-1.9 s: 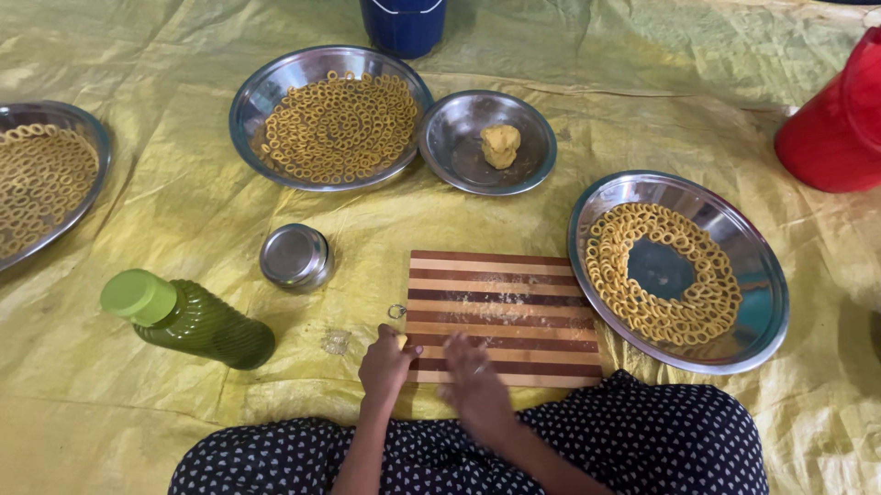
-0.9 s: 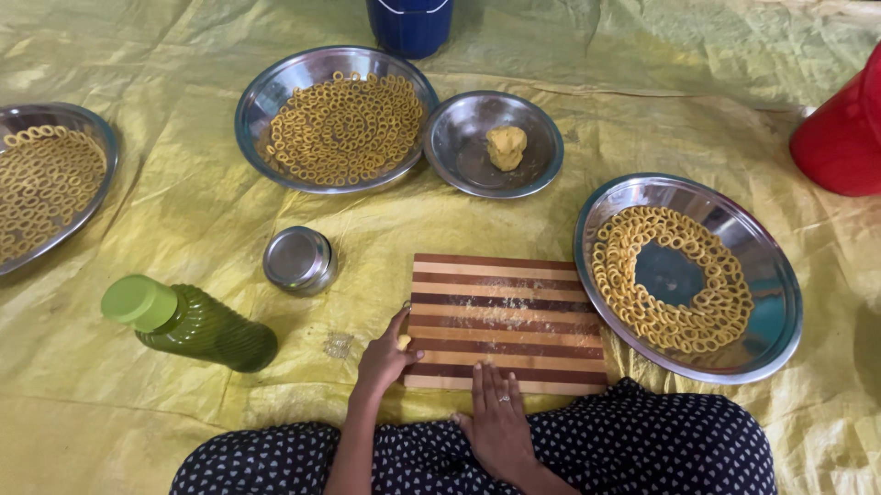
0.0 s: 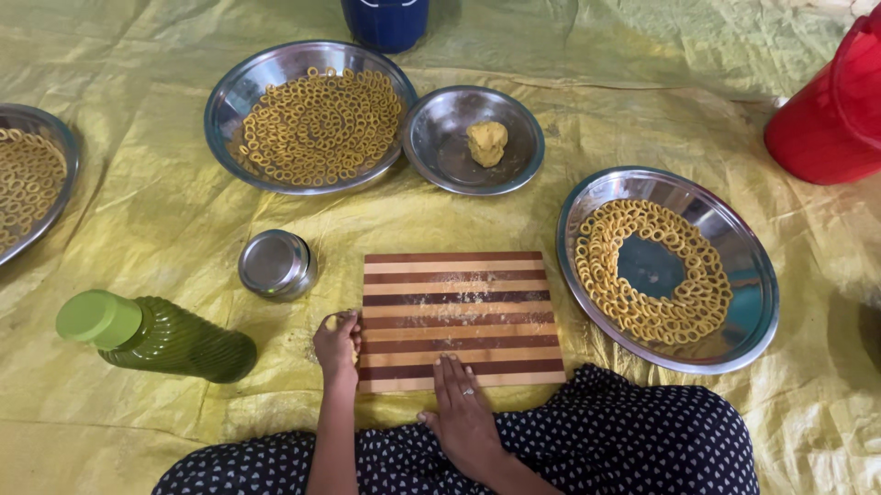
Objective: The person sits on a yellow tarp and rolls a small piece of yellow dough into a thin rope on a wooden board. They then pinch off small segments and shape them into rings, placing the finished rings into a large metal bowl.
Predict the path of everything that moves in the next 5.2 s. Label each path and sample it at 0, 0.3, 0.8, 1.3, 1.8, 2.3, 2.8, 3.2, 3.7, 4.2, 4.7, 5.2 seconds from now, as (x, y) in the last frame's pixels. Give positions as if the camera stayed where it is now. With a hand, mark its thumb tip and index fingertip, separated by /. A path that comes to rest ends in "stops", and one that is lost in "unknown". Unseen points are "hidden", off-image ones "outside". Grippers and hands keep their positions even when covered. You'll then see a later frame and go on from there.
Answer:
small piece of yellow dough: (354, 355) (392, 332) (393, 331) (393, 332) (390, 333) (389, 333) (388, 333) (385, 332) (382, 334) (383, 337) (403, 319) (473, 349)
left hand: (355, 307)/(352, 313) (415, 348)/(384, 296) (413, 349)/(386, 298) (409, 352)/(388, 302) (410, 353)/(387, 301) (408, 352)/(386, 301) (410, 352)/(385, 307) (408, 351)/(384, 302) (406, 352)/(382, 308) (402, 351)/(382, 311) (421, 333)/(405, 289) (487, 353)/(479, 330)
right hand: (418, 410)/(441, 360) (413, 400)/(437, 351) (412, 403)/(440, 352) (421, 368)/(451, 326) (482, 340)/(497, 307) (437, 372)/(444, 327) (417, 372)/(425, 334) (519, 300)/(541, 276) (443, 326)/(441, 299) (418, 332)/(422, 331) (505, 268)/(524, 242) (473, 348)/(481, 316)

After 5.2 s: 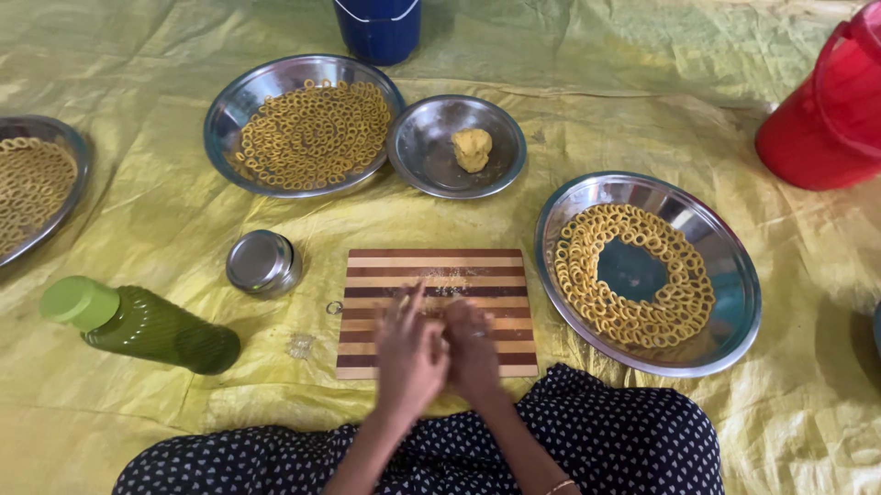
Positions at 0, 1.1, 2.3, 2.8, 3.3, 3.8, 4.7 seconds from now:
small piece of yellow dough: (440, 338) (474, 287) (474, 247) (485, 284) (466, 326) (466, 323) hidden
left hand: (449, 340)/(440, 318) (630, 402)/(617, 345) (433, 356)/(404, 290) (430, 357)/(401, 291) (428, 359)/(401, 295) (430, 352)/(400, 293) (440, 346)/(404, 286)
right hand: (446, 339)/(454, 308) (473, 293)/(472, 279) (458, 187)/(491, 172) (440, 265)/(467, 242) (433, 356)/(449, 321) (447, 361)/(474, 329) (465, 186)/(488, 172)

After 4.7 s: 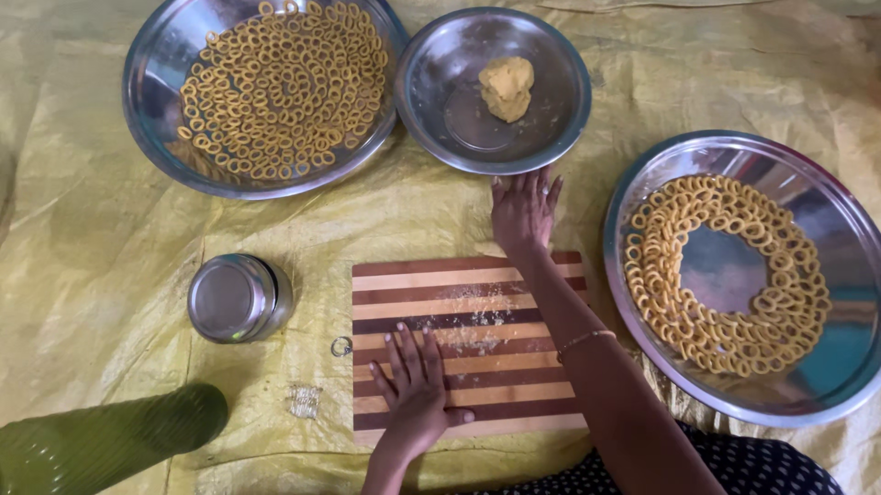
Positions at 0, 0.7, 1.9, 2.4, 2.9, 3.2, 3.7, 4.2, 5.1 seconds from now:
small piece of yellow dough: hidden hidden (521, 394) (506, 342) (513, 316) (516, 302) (514, 385) (508, 362) (499, 291)
left hand: (475, 417)/(422, 333) (482, 419)/(426, 336) (476, 431)/(420, 346) (476, 428)/(423, 340) (477, 417)/(422, 332) (474, 412)/(421, 328) (473, 466)/(429, 353) (472, 459)/(434, 359) (472, 436)/(431, 348)
right hand: (494, 181)/(526, 156) (487, 194)/(530, 163) (500, 466)/(516, 415) (498, 314)/(517, 272) (512, 203)/(544, 172) (499, 256)/(513, 217) (478, 402)/(492, 357) (486, 358)/(494, 319) (484, 244)/(504, 206)

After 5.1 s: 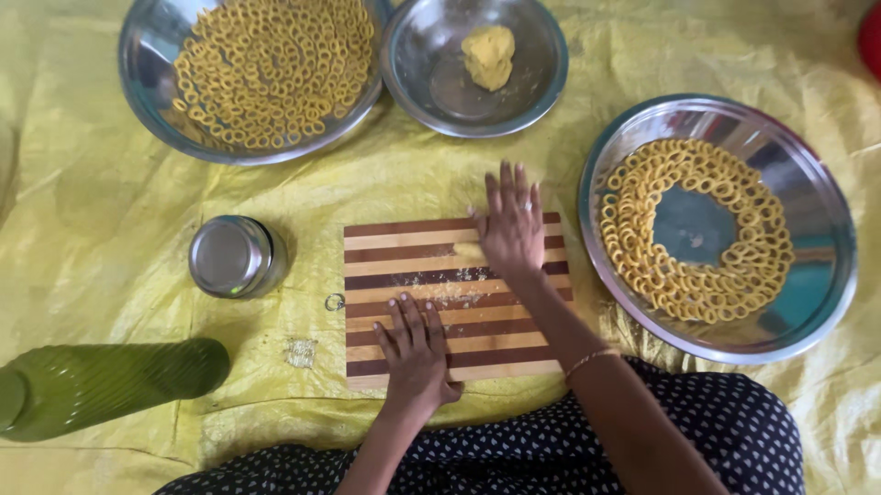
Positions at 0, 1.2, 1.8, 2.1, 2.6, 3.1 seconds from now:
small piece of yellow dough: (487, 252) (508, 276) (517, 272) (504, 340) (508, 339) (511, 256)
left hand: (463, 386)/(424, 304) (394, 330)/(403, 306) (408, 301)/(389, 284) (409, 313)/(390, 295) (406, 326)/(378, 304) (411, 306)/(382, 285)
right hand: (473, 206)/(492, 171) (467, 235)/(487, 204) (454, 218)/(483, 184) (435, 349)/(452, 303) (440, 361)/(455, 313) (456, 200)/(480, 168)

